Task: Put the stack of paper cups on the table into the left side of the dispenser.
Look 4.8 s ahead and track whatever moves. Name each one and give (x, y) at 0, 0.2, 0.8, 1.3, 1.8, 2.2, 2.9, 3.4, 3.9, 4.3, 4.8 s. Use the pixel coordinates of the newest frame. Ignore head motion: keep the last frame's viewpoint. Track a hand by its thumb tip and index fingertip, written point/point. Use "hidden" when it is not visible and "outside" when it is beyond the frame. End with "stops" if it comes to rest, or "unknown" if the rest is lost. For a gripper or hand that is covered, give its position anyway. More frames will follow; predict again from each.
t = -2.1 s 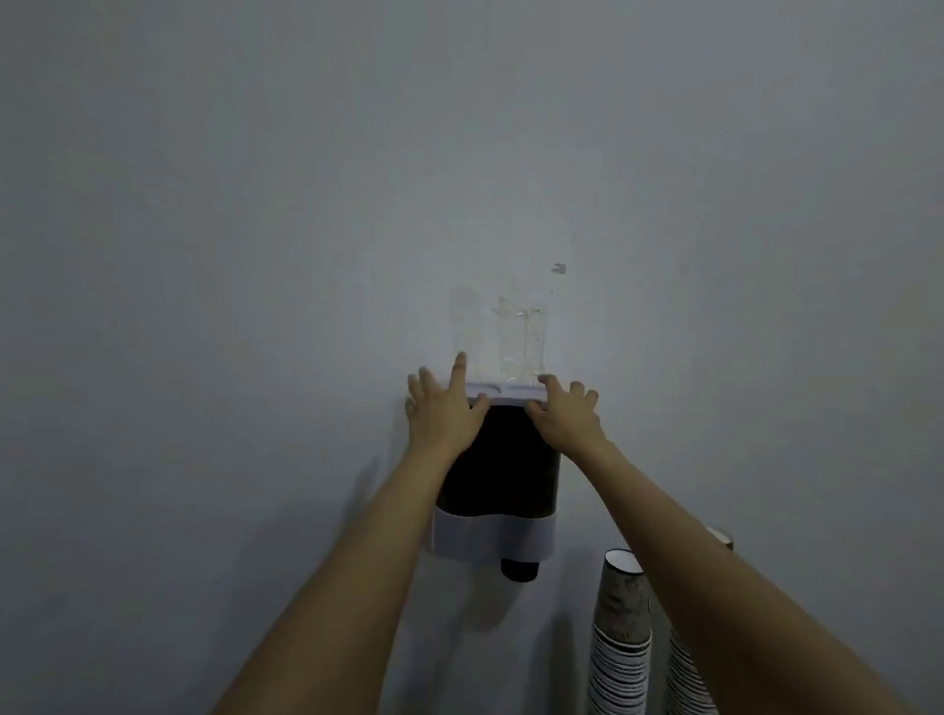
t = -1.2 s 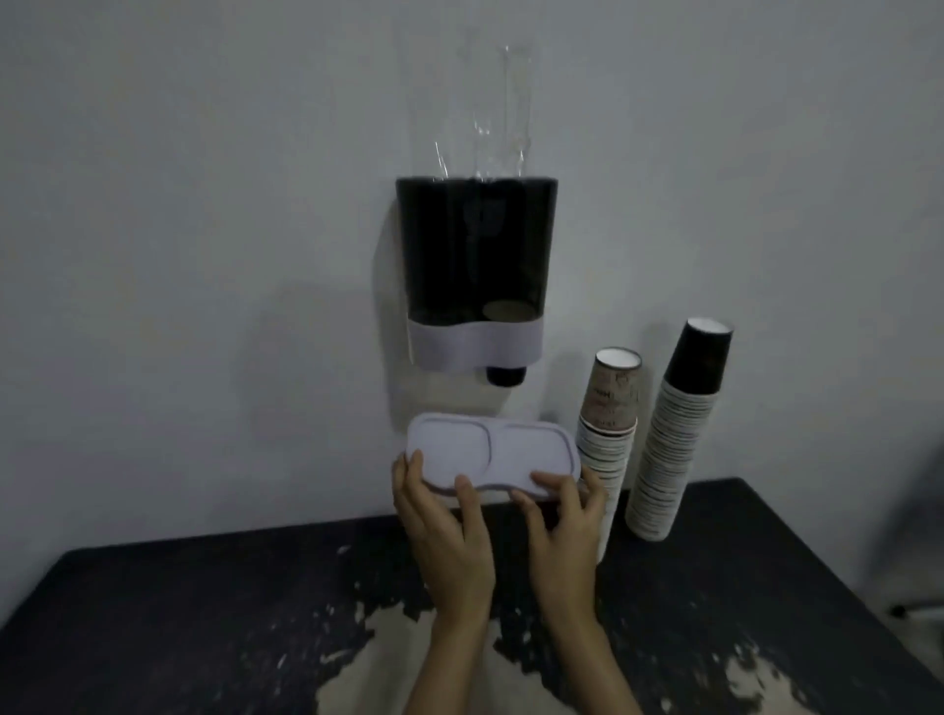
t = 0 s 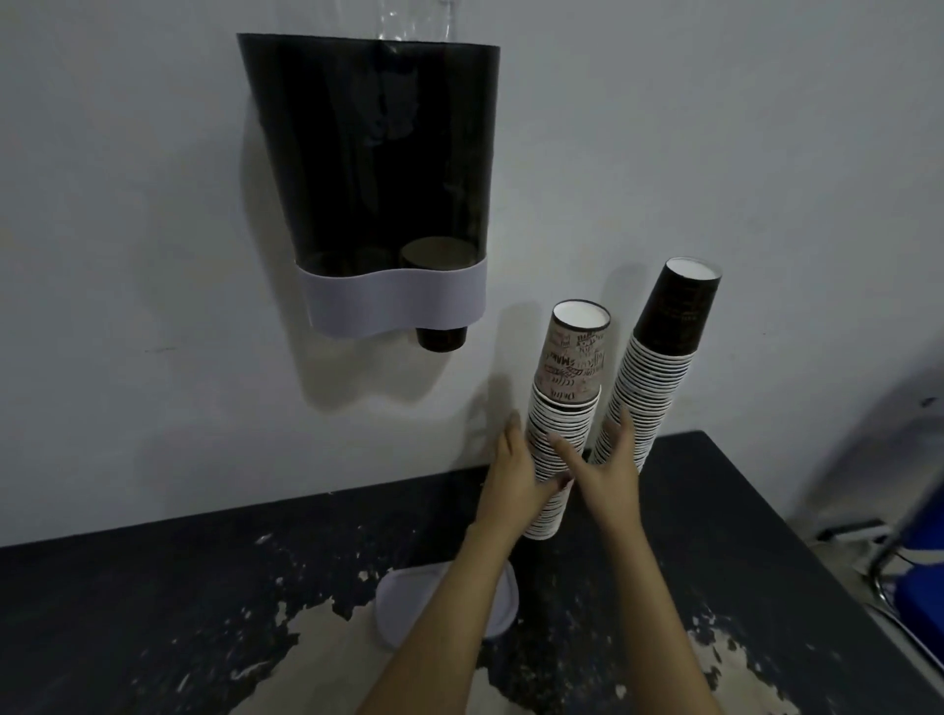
tall cup stack with tan top cup: (562, 420) (564, 416) (577, 423) (662, 472) (689, 482) (743, 448) (660, 390) (647, 404) stops
tall cup stack with dark top cup: (652, 376) (652, 376) (652, 376) (652, 376) (652, 376) (652, 376) (603, 378) (586, 385) (576, 388) (569, 427) (563, 417)
small bunch of dark paper cups: hidden hidden hidden hidden hidden hidden hidden hidden hidden (578, 289) (579, 231)
left hand: (569, 473)/(515, 411) (570, 432)/(528, 380) (571, 458)/(543, 390) (649, 507)/(609, 419) (655, 528)/(647, 472) (663, 438)/(577, 377) (603, 408)/(545, 355) (599, 414)/(538, 361) (592, 422)/(539, 372) (600, 424)/(538, 367) (583, 232)/(510, 166)
right hand: (550, 436)/(617, 398) (539, 394)/(588, 351) (538, 435)/(573, 396) (606, 481)/(650, 436) (638, 507)/(687, 464) (702, 470)/(748, 438) (634, 420)/(664, 386) (618, 425)/(634, 413) (545, 374)/(579, 325) (557, 330)/(590, 292) (586, 304)/(613, 221)

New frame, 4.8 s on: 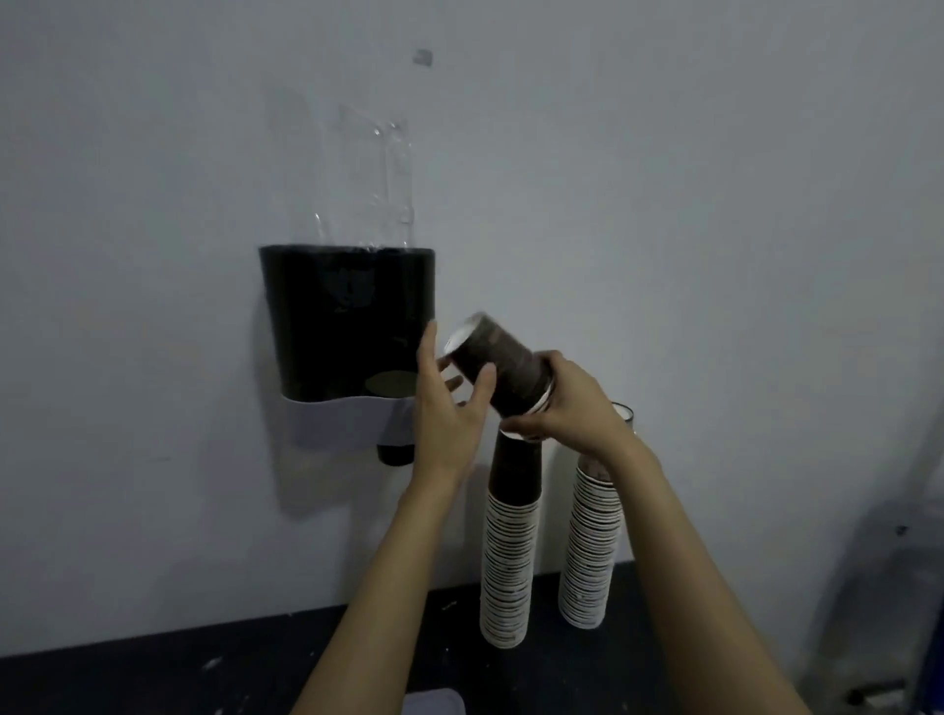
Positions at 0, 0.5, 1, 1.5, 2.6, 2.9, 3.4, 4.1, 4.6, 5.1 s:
tall cup stack with dark top cup: (509, 540) (509, 540) (509, 540) (509, 540) (504, 524) (501, 547) (492, 531) (492, 531) (492, 531) (500, 528)
small bunch of dark paper cups: (500, 366) (378, 167) (295, 241) (313, 391) (313, 391) (313, 391) (313, 391) (313, 391) hidden hidden
small bunch of dark paper cups: hidden hidden hidden hidden hidden (537, 427) (492, 382) (306, 252) (313, 365) (313, 365)
left hand: (485, 370)/(434, 323) (339, 358)/(313, 343) (284, 421)/(242, 375) (308, 451)/(270, 404) (501, 530)/(489, 483) (516, 524)/(493, 481) (436, 387)/(424, 355) (301, 451)/(277, 411) (325, 479)/(319, 430) (513, 540)/(465, 497)
right hand: (497, 424)/(521, 359) (370, 148)/(440, 87) (252, 225)/(293, 214) (273, 199)/(289, 217) (475, 499)/(515, 478) (491, 465)/(525, 439) (481, 421)/(522, 370) (260, 229)/(296, 186) (303, 198)/(296, 214) (473, 523)/(544, 457)

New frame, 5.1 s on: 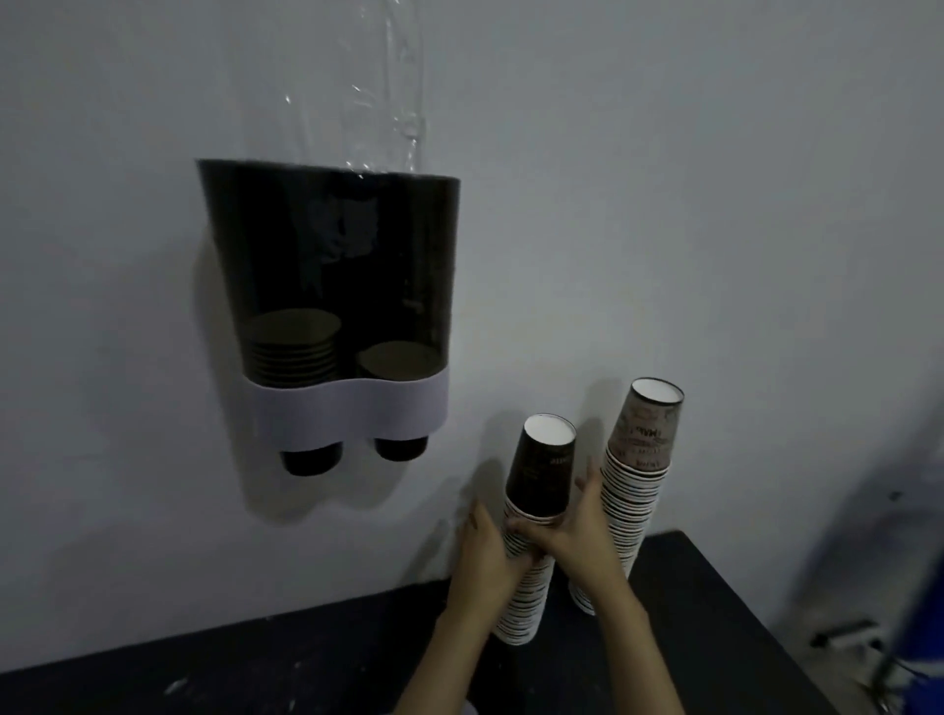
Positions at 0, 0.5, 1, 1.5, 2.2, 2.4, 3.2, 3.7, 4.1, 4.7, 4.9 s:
tall cup stack with dark top cup: (531, 534) (528, 561) (525, 551) stops
small bunch of dark paper cups: hidden (567, 421) (504, 403) (300, 39) (280, 223) (285, 231) (283, 263) (284, 275) (293, 320) stops
left hand: (545, 547)/(482, 492) (547, 542)/(516, 491) (447, 397)/(454, 366) (319, 494)/(297, 441) (332, 499)/(302, 441) (345, 502)/(314, 439) (368, 515)/(335, 457) (368, 518)/(335, 460) (362, 523)/(332, 463) (517, 584)/(476, 524) (537, 561)/(489, 505)
right hand: (500, 530)/(577, 448) (521, 469)/(560, 432) (533, 464)/(556, 360) outside (205, 135)/(256, 199) (209, 153)/(246, 200) (123, 146)/(250, 180) (114, 126)/(225, 174) (132, 77)/(249, 163) (530, 521)/(591, 456) (510, 552)/(563, 479)

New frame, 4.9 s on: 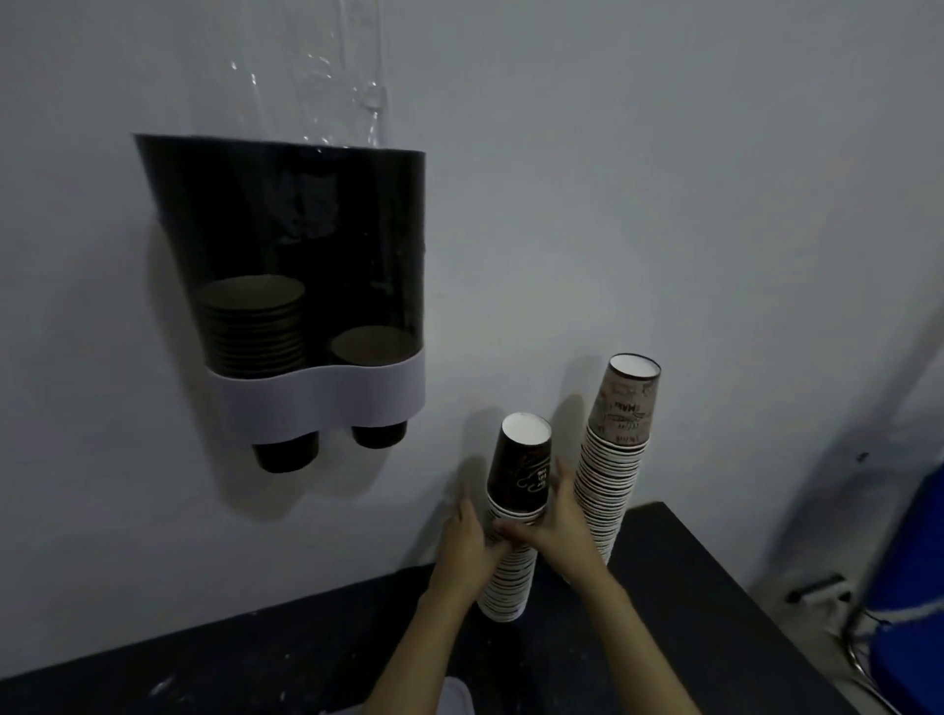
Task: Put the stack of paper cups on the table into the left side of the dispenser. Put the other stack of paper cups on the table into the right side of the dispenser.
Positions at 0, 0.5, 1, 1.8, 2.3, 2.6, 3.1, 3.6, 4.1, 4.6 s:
small bunch of dark cups with logo: hidden (541, 402) (486, 376) (203, 58) (228, 187) (218, 196) (237, 201) (254, 277) stops
left hand: (522, 538)/(473, 486) (532, 534)/(477, 475) (428, 363)/(428, 335) (293, 465)/(260, 460) (307, 460)/(296, 447) (305, 458)/(303, 440) (300, 463)/(310, 450) (288, 466)/(293, 443) (399, 531)/(376, 505) (521, 529)/(499, 500)
right hand: (494, 530)/(545, 457) (509, 456)/(542, 410) (495, 453)/(521, 354) (130, 4)/outside (155, 99)/(222, 160) (171, 119)/(258, 182) (182, 124)/(226, 128) (196, 114)/(228, 133) (512, 404)/(537, 379) (482, 515)/(519, 481)

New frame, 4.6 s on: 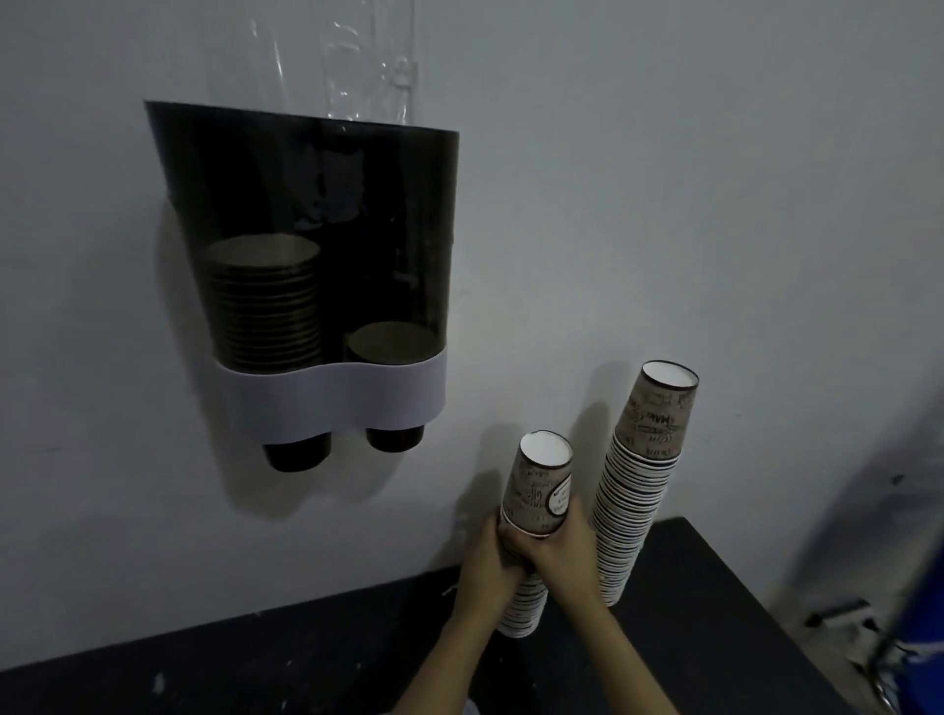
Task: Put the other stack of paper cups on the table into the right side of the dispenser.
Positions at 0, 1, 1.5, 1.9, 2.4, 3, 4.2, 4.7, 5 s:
tall cup stack with dark top cup: (531, 538) (511, 581) stops
small bunch of tan paper cups: hidden (450, 303) (233, 31) (211, 139) (241, 191) (254, 239) (254, 239) (254, 239) hidden
small bunch of dark cups with logo: hidden hidden hidden hidden hidden hidden (545, 431) outside (233, 22)
left hand: (540, 547)/(515, 512) (333, 362)/(369, 345) (284, 494)/(276, 464) (283, 489)/(270, 465) (281, 488)/(262, 465) (425, 587)/(435, 582) (510, 458)/(512, 356) (336, 512)/(340, 489) unknown
right hand: (497, 528)/(538, 494) (480, 312)/(531, 216) outside (170, 36)/(207, 112) (208, 71)/(236, 142) (537, 531)/(590, 480) (546, 513)/(577, 413) outside outside

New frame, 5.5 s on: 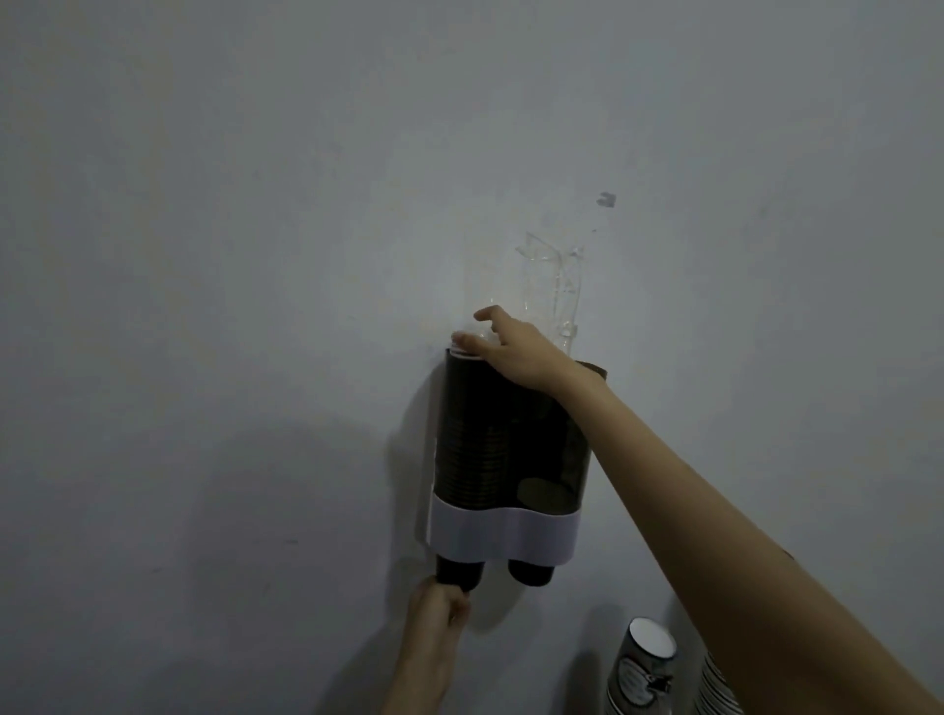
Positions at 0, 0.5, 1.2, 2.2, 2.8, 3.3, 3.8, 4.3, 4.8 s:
tall cup stack with dark top cup: (642, 675) (642, 675) (645, 708) (675, 710) (675, 710) (675, 710) (675, 710) (657, 696) (671, 706)
small bunch of dark cups with logo: (476, 369) (480, 406) (480, 406) (480, 406) (480, 406) hidden hidden hidden hidden
small bunch of tan paper cups: hidden hidden hidden (648, 556) (556, 280) (483, 386) stops
left hand: (459, 609)/(465, 581) (503, 680)/(505, 662) outside/(622, 700) (638, 552)/(615, 518) (515, 608)/(510, 601) (484, 607)/(475, 574) (556, 711)/(531, 676) outside/(617, 706) outside/(580, 657)
right hand: (455, 332)/(475, 317) (666, 453)/(666, 440) (606, 709)/(640, 675) (637, 627)/(674, 546) (547, 257)/(587, 224) (481, 318)/(484, 322) (685, 634)/(708, 606) outside/(637, 684) (637, 644)/(675, 613)

